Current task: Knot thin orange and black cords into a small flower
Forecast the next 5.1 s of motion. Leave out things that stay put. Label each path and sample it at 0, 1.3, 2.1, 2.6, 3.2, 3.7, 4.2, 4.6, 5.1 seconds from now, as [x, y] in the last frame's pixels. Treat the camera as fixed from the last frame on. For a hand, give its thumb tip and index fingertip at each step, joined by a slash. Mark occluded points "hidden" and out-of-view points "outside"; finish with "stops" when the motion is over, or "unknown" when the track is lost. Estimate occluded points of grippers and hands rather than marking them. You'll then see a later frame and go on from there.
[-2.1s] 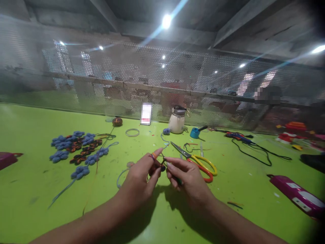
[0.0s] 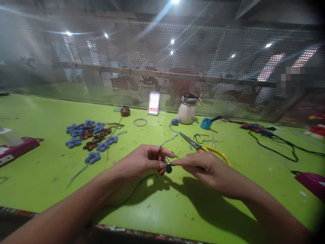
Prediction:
orange and black cord flower: [165, 166] [162, 153] [163, 160] [163, 161] [163, 161] [163, 163] [162, 165] [167, 162] [164, 163]
crochet hook: [177, 164] [173, 155] [176, 156] [176, 157] [176, 158] [175, 156] [174, 158] [175, 158] [178, 154]
left hand: [168, 166]/[174, 158] [167, 160]/[168, 149] [165, 162]/[170, 147] [166, 164]/[171, 139] [169, 157]/[169, 141] [168, 160]/[170, 147] [170, 159]/[172, 146] [170, 157]/[174, 143] [169, 155]/[170, 141]
right hand: [188, 169]/[170, 165] [183, 162]/[168, 154] [175, 160]/[167, 153] [175, 161]/[167, 154] [174, 161]/[167, 154] [175, 160]/[168, 153] [175, 161]/[167, 156] [173, 157]/[170, 155] [177, 157]/[173, 152]

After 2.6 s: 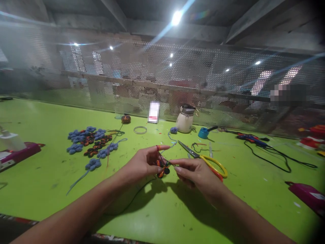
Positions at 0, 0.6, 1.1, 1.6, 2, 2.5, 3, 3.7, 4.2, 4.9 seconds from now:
crochet hook: [175, 165] [175, 166] [174, 164] [173, 166] [174, 166] [177, 162] [185, 164] [187, 164] [178, 164] [175, 167]
left hand: [166, 172]/[170, 147] [168, 165]/[169, 150] [167, 167]/[170, 155] [169, 167]/[171, 155] [170, 165]/[173, 151] [169, 162]/[169, 149] [169, 161]/[168, 150] [168, 163]/[166, 154] [168, 162]/[165, 152] [167, 169]/[168, 142]
right hand: [173, 169]/[166, 162] [173, 168]/[166, 162] [174, 167]/[168, 161] [174, 169]/[167, 164] [172, 164]/[169, 163] [176, 165]/[172, 160] [180, 165]/[174, 161] [182, 165]/[177, 162] [179, 166]/[177, 166] [170, 167]/[165, 160]

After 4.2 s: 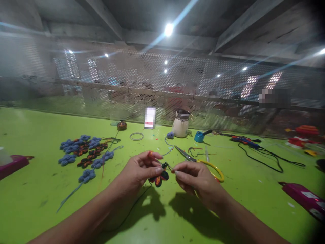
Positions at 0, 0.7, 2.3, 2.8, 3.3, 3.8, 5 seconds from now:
orange and black cord flower: [160, 178] [163, 179] [162, 185] [162, 172] [160, 176] [158, 174] [163, 179]
left hand: [165, 169]/[162, 159] [164, 177]/[165, 148] [168, 180]/[168, 166] [163, 173]/[168, 156] [164, 172]/[163, 152] [162, 171]/[165, 156] [165, 178]/[161, 147]
right hand: [176, 173]/[174, 174] [167, 175]/[162, 167] unknown

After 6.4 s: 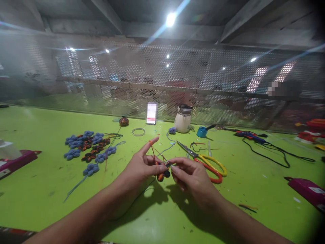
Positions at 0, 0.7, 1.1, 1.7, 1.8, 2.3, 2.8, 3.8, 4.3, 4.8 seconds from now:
crochet hook: [174, 165] [184, 165] [184, 166] [176, 167] [174, 167] [173, 167] [177, 170] [174, 164] stops
left hand: [169, 167]/[155, 138] [166, 167]/[157, 137] [166, 167]/[160, 138] [167, 167]/[166, 148] [167, 167]/[167, 149] [168, 172]/[165, 146] [168, 168]/[168, 147] [166, 169]/[168, 153] unknown
right hand: [171, 167]/[168, 163] [182, 167]/[176, 165] [182, 168]/[176, 166] [177, 170]/[173, 170] [175, 168]/[172, 169] [172, 169]/[165, 161] [172, 164]/[168, 157] [175, 168]/[167, 161] stops

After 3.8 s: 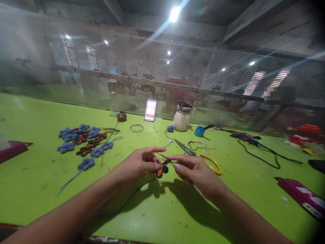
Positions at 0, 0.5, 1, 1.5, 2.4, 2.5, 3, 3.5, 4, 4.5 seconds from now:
crochet hook: [173, 161] [174, 164] [174, 163] [174, 164] [175, 164] [174, 165] [173, 164] [173, 165] [173, 165] [181, 172]
right hand: [173, 166]/[165, 159] [174, 167]/[165, 161] [174, 167]/[166, 160] [175, 168]/[166, 162] [176, 168]/[166, 162] [176, 169]/[166, 163] [174, 169]/[165, 161] [174, 169]/[165, 162] [173, 170]/[164, 162] [181, 177]/[168, 173]

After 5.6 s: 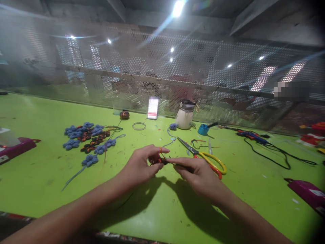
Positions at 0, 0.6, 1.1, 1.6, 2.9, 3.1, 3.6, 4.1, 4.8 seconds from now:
crochet hook: [176, 164] [173, 161] [176, 164] [175, 161] [174, 160] [180, 161] [186, 162] stops
left hand: [164, 163]/[170, 153] [167, 161]/[168, 146] [159, 160]/[159, 157] [162, 162]/[166, 145] [168, 161]/[168, 144] [167, 162]/[168, 144] [167, 163]/[168, 144] [165, 162]/[167, 148] [166, 163]/[168, 150]
right hand: [175, 168]/[165, 161] [172, 164]/[165, 158] [179, 170]/[163, 160] [174, 165]/[166, 156] [172, 163]/[169, 159] [175, 164]/[171, 158] [182, 163]/[175, 160] [183, 165]/[175, 162] [180, 167]/[174, 165]

